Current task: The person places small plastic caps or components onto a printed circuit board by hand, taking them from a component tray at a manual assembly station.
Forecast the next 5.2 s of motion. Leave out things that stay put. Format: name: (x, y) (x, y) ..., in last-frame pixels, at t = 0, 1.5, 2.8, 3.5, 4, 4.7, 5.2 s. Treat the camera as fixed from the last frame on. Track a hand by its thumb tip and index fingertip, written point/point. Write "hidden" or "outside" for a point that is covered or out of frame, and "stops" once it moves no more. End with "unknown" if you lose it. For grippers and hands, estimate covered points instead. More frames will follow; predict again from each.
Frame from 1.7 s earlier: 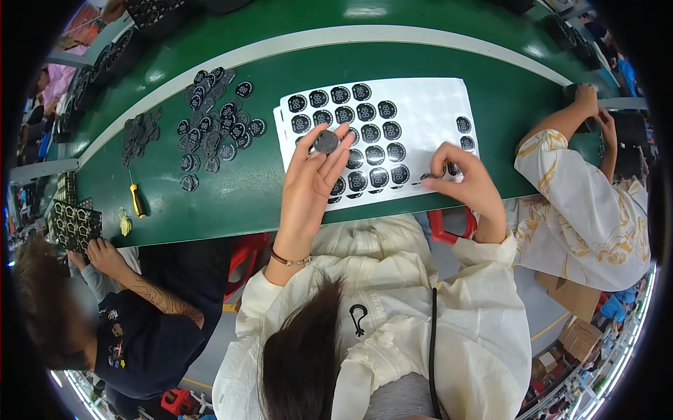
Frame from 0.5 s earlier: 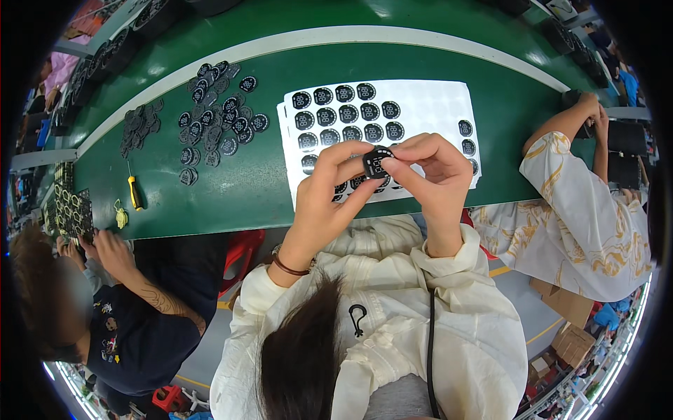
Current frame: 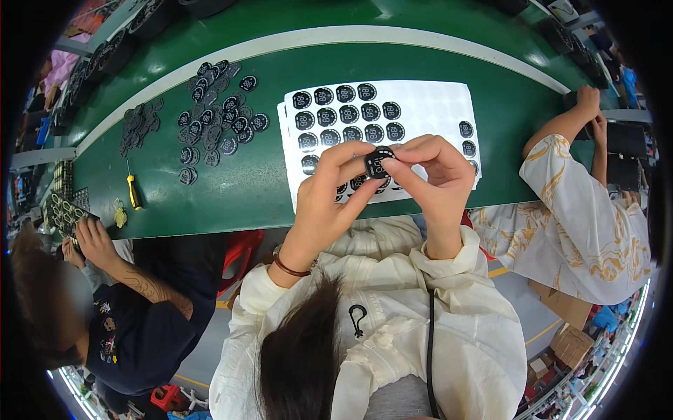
dark gray plastic display disc: (377, 163) (379, 168) (370, 185) (380, 188) (331, 169) (380, 190) (387, 192)
round black printed sticker: (381, 162) (379, 168) (371, 186) (385, 190) (466, 148) (402, 201) (390, 194)
left hand: (377, 183)/(364, 146) (380, 185)/(371, 146) (373, 200)/(375, 160) (383, 203)/(384, 160) (335, 180)/(331, 142) (376, 208)/(388, 158) (377, 209)/(390, 159)
right hand: (386, 166)/(398, 155) (391, 167)/(392, 167) (384, 181)/(391, 173) (393, 189)/(404, 190) (472, 160)/(482, 156) (406, 201)/(426, 178) (402, 197)/(418, 191)

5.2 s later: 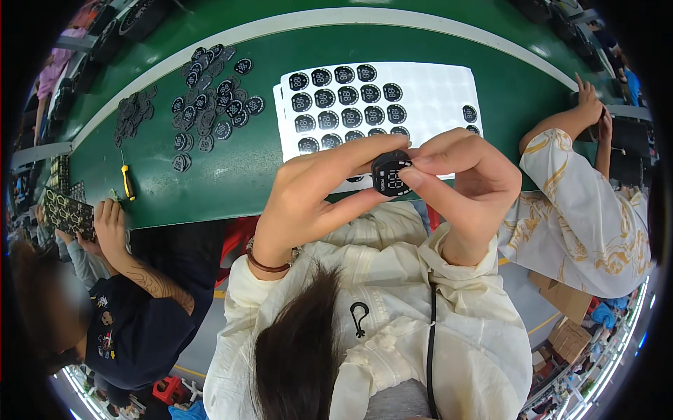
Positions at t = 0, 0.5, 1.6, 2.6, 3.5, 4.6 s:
dark gray plastic display disc: (390, 173) (390, 172) (385, 173) (379, 162) (233, 133) (205, 155)
round black printed sticker: (393, 174) (392, 172) (388, 169) (379, 162) (233, 133) (205, 155)
left hand: (380, 192)/(393, 138) (381, 191)/(391, 137) (385, 190)/(393, 139) (385, 184)/(385, 122) (237, 139)/(230, 127) (335, 163)/(343, 133)
right hand: (407, 178)/(423, 171) (405, 176)/(420, 166) (398, 171)/(413, 161) (398, 159)/(395, 169) (420, 138)/(421, 133) (443, 169)/(449, 149)

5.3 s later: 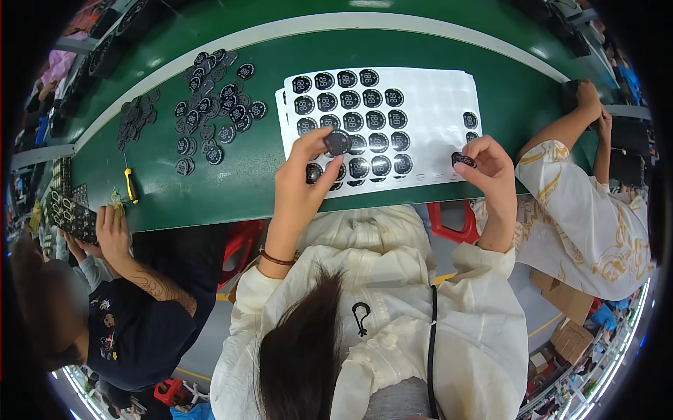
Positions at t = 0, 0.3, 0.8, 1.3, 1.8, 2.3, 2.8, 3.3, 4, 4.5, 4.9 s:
dark gray plastic display disc: (336, 142) (356, 141) (379, 158) (383, 164) (387, 171) (390, 173) (391, 174) (391, 180) (387, 173) (235, 157) (235, 157)
round black printed sticker: (463, 160) (422, 164) (388, 161) (387, 165) (390, 173) (391, 174) (392, 173) (394, 177) (387, 173) (235, 157) (235, 157)
left hand: (341, 160)/(332, 131) (358, 163)/(347, 123) (375, 178)/(366, 135) (377, 183)/(368, 138) (379, 189)/(372, 143) (379, 192)/(374, 147) (379, 192)/(376, 149) (375, 190)/(378, 157) (381, 194)/(377, 145) (250, 156)/(234, 138) (222, 125)/(210, 114)
right hand: (453, 174)/(466, 165) (413, 176)/(425, 163) (399, 165)/(407, 147) (398, 170)/(408, 154) (400, 175)/(412, 157) (404, 179)/(414, 164) (401, 178)/(413, 162) (401, 176)/(417, 165) (400, 165)/(405, 169) (464, 144)/(466, 136) (477, 142)/(485, 126)

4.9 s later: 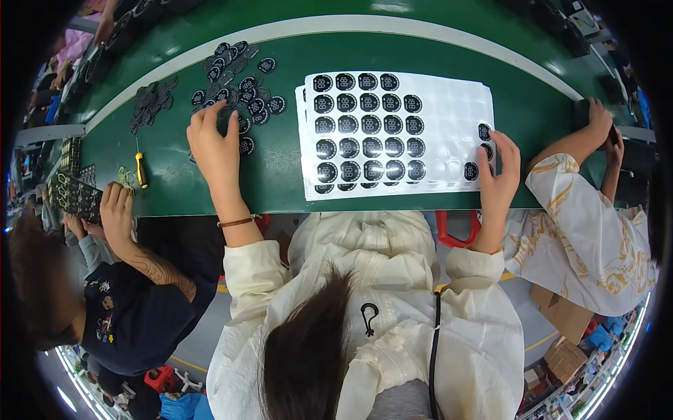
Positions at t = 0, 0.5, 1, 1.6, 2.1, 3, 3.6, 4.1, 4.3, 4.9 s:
dark gray plastic display disc: (224, 119) (225, 119) (219, 121) (266, 115) (312, 125) (386, 165) (379, 156) (398, 166) (399, 166) (404, 174)
round black printed sticker: (485, 131) (485, 131) (484, 130) (484, 134) (491, 128) (425, 108) (446, 142) (433, 188) (431, 180) (424, 179)
left hand: (234, 115)/(223, 103) (235, 114)/(226, 103) (229, 112)/(225, 106) (250, 122)/(254, 108) (311, 136)/(303, 114) (378, 183)/(380, 144) (381, 180)/(377, 135) (390, 186)/(396, 141) (390, 185)/(397, 140) (394, 190)/(404, 146)
right hand: (484, 149)/(493, 133) (482, 150)/(494, 131) (478, 138)/(487, 124) (476, 136)/(487, 133) (482, 141)/(494, 131) (401, 176)/(415, 118) (431, 158)/(448, 122) (427, 182)/(444, 160) (423, 182)/(441, 160) (420, 182)/(433, 167)

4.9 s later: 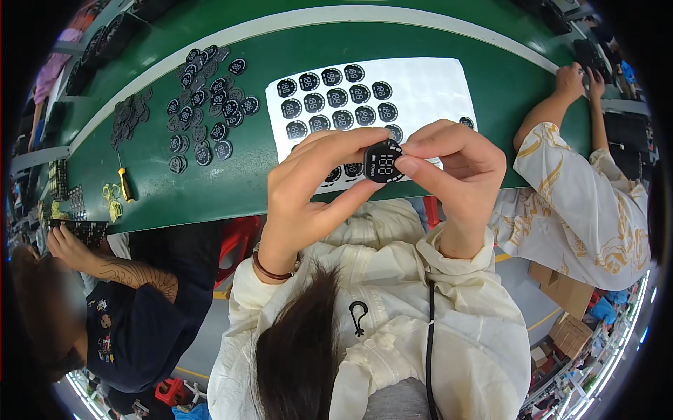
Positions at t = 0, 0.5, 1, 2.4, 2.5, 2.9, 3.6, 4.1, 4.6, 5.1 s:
left hand: (374, 180)/(377, 132) (375, 176)/(376, 127) (375, 180)/(380, 132) (209, 119)/(193, 108) (207, 110)/(193, 100) (222, 62)/(216, 49) (239, 66)/(233, 59) (238, 60)/(240, 52) (236, 68)/(239, 55) (216, 84)/(221, 65)
right hand: (400, 169)/(410, 152) (400, 162)/(408, 144) (399, 167)/(407, 147) (477, 133)/(476, 128) (478, 132)/(478, 126) (477, 132)/(478, 126) (477, 135)/(478, 131) stops

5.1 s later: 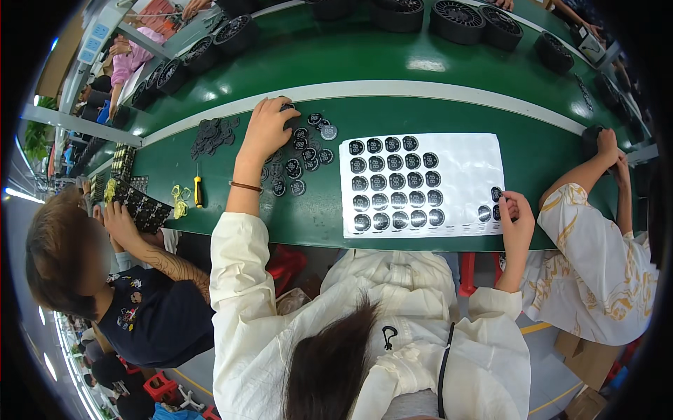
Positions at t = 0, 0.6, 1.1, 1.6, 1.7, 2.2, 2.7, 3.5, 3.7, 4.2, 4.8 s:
dark gray plastic display disc: hidden (290, 112) (276, 124) (378, 186) (382, 187) (416, 208) (414, 215) (418, 208) (423, 217) stops
round black printed sticker: (496, 194) (496, 194) (493, 194) (495, 194) (492, 196) (443, 161) (433, 173) (426, 223) stops
left hand: (287, 127)/(294, 112) (286, 131)/(287, 117) (288, 128)/(286, 121) (372, 193)/(373, 183) (374, 193)/(375, 185) (398, 210)/(406, 205) (410, 228)/(411, 199) (412, 224)/(414, 188) (414, 228)/(418, 192) (417, 234)/(422, 200) (416, 232)/(421, 197)

